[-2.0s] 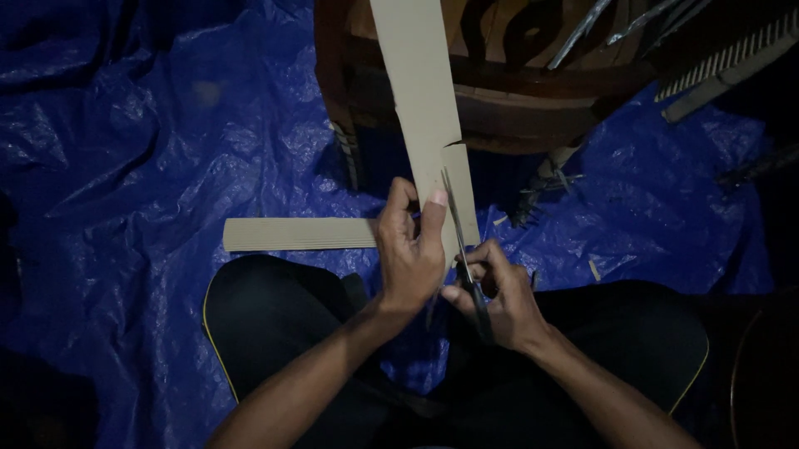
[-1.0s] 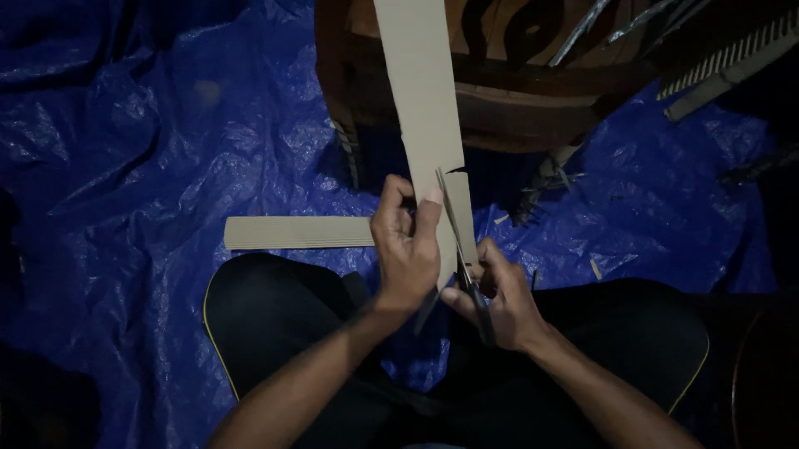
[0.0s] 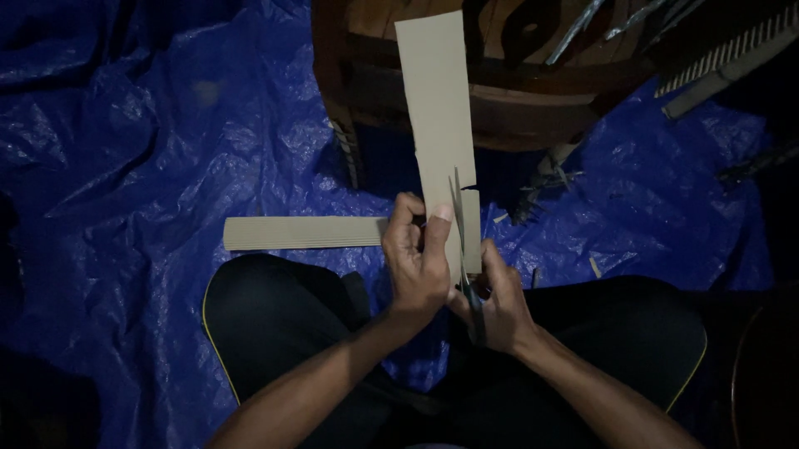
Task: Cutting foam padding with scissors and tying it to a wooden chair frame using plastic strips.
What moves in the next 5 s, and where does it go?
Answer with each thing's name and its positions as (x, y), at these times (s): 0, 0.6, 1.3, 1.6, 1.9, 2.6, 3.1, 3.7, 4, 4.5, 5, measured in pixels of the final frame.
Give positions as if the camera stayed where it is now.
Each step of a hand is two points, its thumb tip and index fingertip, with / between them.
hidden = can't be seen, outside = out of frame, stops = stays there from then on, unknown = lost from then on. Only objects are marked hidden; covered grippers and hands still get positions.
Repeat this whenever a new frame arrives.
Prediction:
notched cardboard strip: (442, 156) (442, 161) (448, 165) (451, 167) (447, 164) (439, 160) (417, 149) (329, 149) (340, 160) (379, 163) (345, 162)
black-handled scissors: (464, 274) (468, 274) (472, 271) (474, 271) (472, 270) (467, 273) (457, 269) (437, 288) (416, 288) stops
small cardboard offcut: hidden hidden hidden hidden hidden hidden (460, 221) (375, 175) (380, 195) (410, 196) (399, 236)
left hand: (444, 209)/(440, 224) (446, 214)/(442, 230) (452, 220)/(445, 232) (453, 223)/(446, 235) (450, 223)/(444, 233) (444, 218)/(438, 228) (421, 203)/(416, 212) (357, 189)/(352, 185) (364, 201)/(360, 199) (390, 202)/(389, 196) (365, 194)/(366, 191)
right hand: (446, 290)/(462, 258) (454, 290)/(469, 261) (455, 288)/(472, 260) (450, 286)/(468, 253) (454, 286)/(469, 253) (445, 291)/(467, 258) (434, 294)/(453, 258) (444, 308)/(458, 282) (416, 311)/(422, 296) (417, 205)/(417, 159) (413, 239)/(412, 233)

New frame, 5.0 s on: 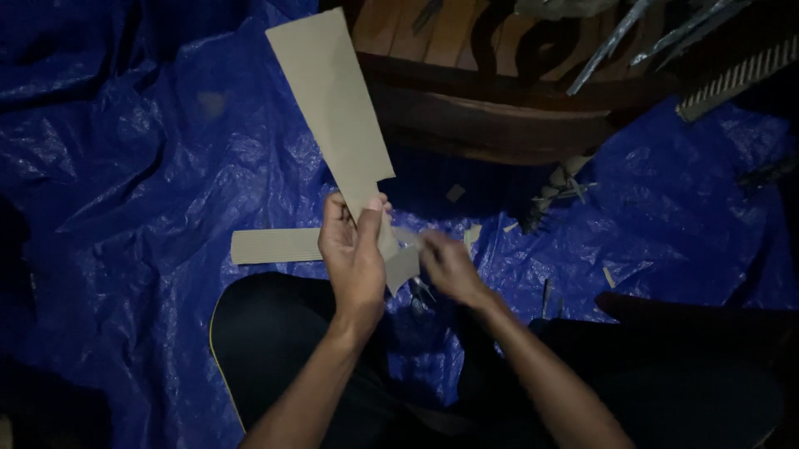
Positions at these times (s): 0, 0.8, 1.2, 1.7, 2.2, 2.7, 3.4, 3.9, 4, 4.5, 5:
notched cardboard strip: (353, 168) (421, 182) (532, 121) (531, 104) (540, 102) (535, 105) stops
small cardboard offcut: (407, 237) (422, 329) stops
left hand: (374, 201)/(375, 197) (396, 180)/(378, 161) (421, 110)/(420, 102) (413, 92)/(419, 90) (395, 84)/(396, 90) (388, 83)/(386, 87) (375, 84)/(350, 84) (377, 83)/(349, 85) (380, 79)/(355, 82) (387, 80)/(365, 73) (459, 116)/(448, 86)
right hand: (422, 242)/(421, 235) (567, 187)/(544, 181) (693, 127)/(674, 133) (687, 95)/(683, 103) (691, 100)/(699, 106) (686, 96)/(699, 106) (669, 95)/(698, 100) (659, 100)/(682, 105) (655, 104)/(682, 101) (621, 118)/(648, 83) (620, 112)/(635, 76)

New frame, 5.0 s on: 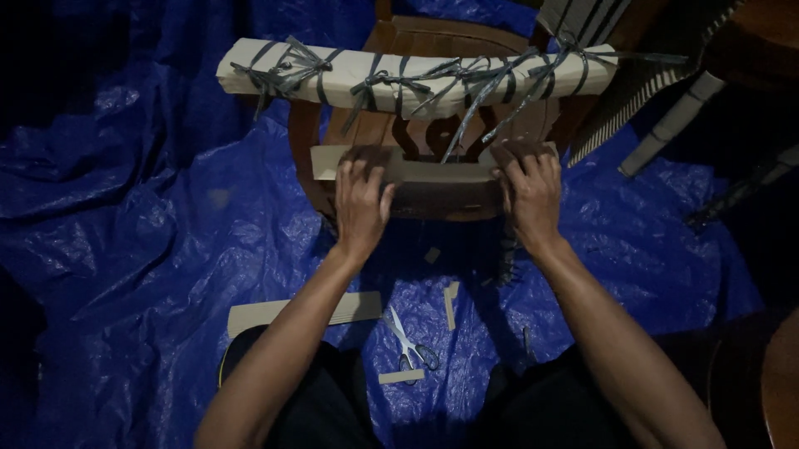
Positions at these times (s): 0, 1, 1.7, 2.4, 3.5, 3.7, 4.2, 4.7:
left hand: (391, 186)/(378, 167) (383, 184)/(386, 156) (397, 180)/(372, 166) (396, 184)/(380, 163) (393, 185)/(364, 172) stops
right hand: (496, 172)/(495, 147) (473, 181)/(499, 154) (465, 190)/(495, 172) (480, 184)/(508, 165) (500, 165)/(508, 166) (501, 164)/(511, 164) stops

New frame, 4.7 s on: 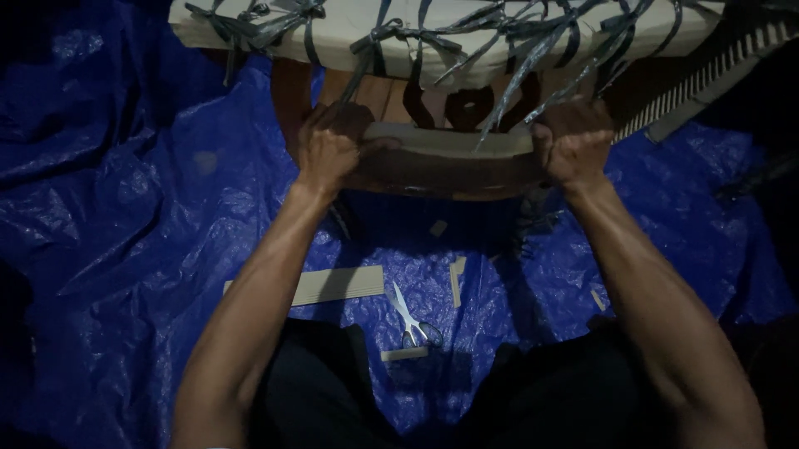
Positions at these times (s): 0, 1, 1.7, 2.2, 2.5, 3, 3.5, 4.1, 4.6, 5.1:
dark plastic tie strip: hidden hidden hidden (532, 325) (544, 357) (529, 325) (516, 298) (460, 252) (458, 234) (445, 224)
left hand: (395, 142)/(367, 126) (361, 152)/(367, 118) unknown
right hand: (533, 116)/(545, 121) (554, 120)/(553, 118) (554, 159)/(565, 127) (509, 261)/(511, 251) (524, 288)/(530, 282) (509, 286)/(513, 279) (512, 283)/(514, 276) (467, 236)/(467, 233) (463, 229)/(469, 238) (453, 223)/(444, 211)

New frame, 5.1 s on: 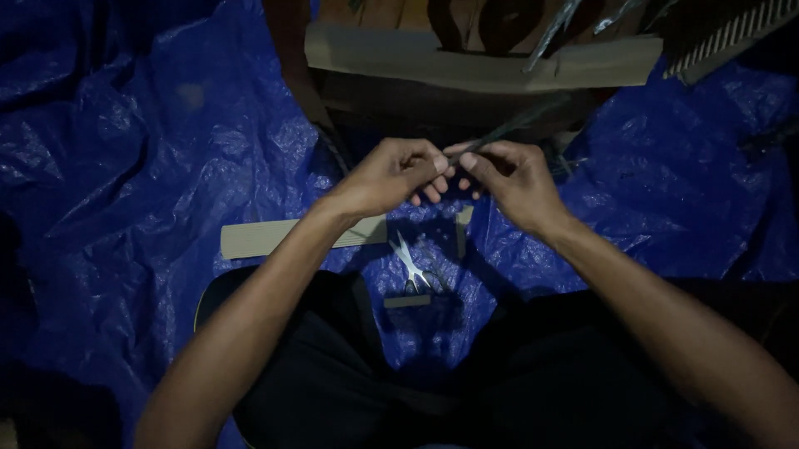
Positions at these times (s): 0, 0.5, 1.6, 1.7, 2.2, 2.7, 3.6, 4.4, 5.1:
notched cardboard strip: (482, 70) (482, 70) (476, 83) (474, 83) (483, 90) (487, 94) (489, 100) (483, 96) (474, 86)
dark plastic tie strip: (457, 158) (455, 164) (438, 192) (433, 192) (436, 152) (431, 163) (439, 175) (448, 185) (536, 176)
left hand: (443, 162)/(447, 173) (447, 180)/(445, 175) (401, 92)/(395, 76) (400, 92)/(400, 66) (415, 92)/(419, 64) (417, 92)/(422, 65) (420, 59)/(421, 45) (399, 92)/(380, 103) (393, 96)/(386, 79)
right hand: (463, 161)/(452, 149) (468, 152)/(460, 153) (439, 169)/(433, 185) (432, 171)/(427, 187) (441, 104)/(432, 101) (441, 96)/(431, 92) (432, 94)/(428, 88) (436, 89)/(430, 91) (540, 76)/(509, 96)

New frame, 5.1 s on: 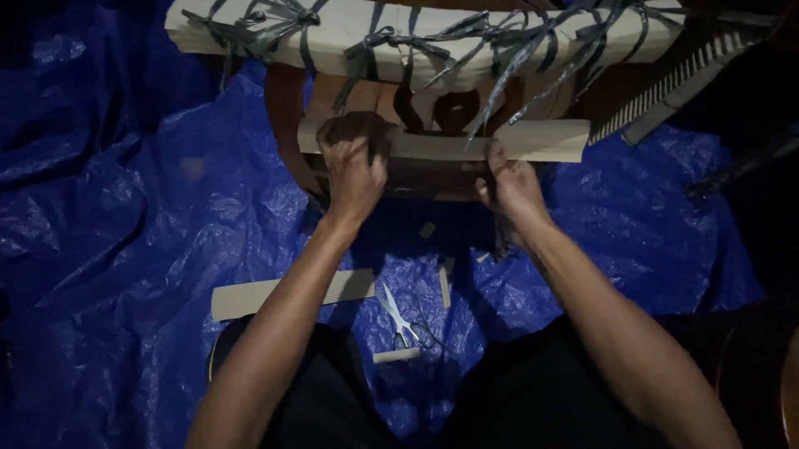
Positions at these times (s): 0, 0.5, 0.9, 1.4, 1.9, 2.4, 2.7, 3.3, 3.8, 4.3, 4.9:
notched cardboard strip: (444, 147) (448, 149) (448, 147) (446, 144) (452, 146) (457, 151) (481, 154) (468, 151) (456, 148) stops
dark plastic tie strip: (497, 224) (488, 190) (492, 175) (487, 174) (418, 203) (391, 172) (389, 132) (385, 125) (407, 142) (410, 144) (397, 149)
left hand: (375, 157)/(369, 142) (379, 152)/(381, 133) (382, 152)/(378, 134) (377, 150)/(383, 131) (382, 154)/(382, 132) (388, 155)/(387, 137) (390, 157)/(390, 134) (387, 151)/(387, 130) (386, 155)/(382, 135) (383, 142)/(383, 127) (393, 154)/(388, 155)
right hand: (496, 141)/(474, 156) (507, 147)/(482, 173) (524, 143)/(494, 171) (517, 143)/(488, 172) (430, 200)/(424, 202) (397, 177)/(391, 177) (409, 123)/(397, 124) (396, 96)/(405, 114) (408, 164)/(406, 159) (411, 168)/(407, 169) (403, 196)/(402, 187)

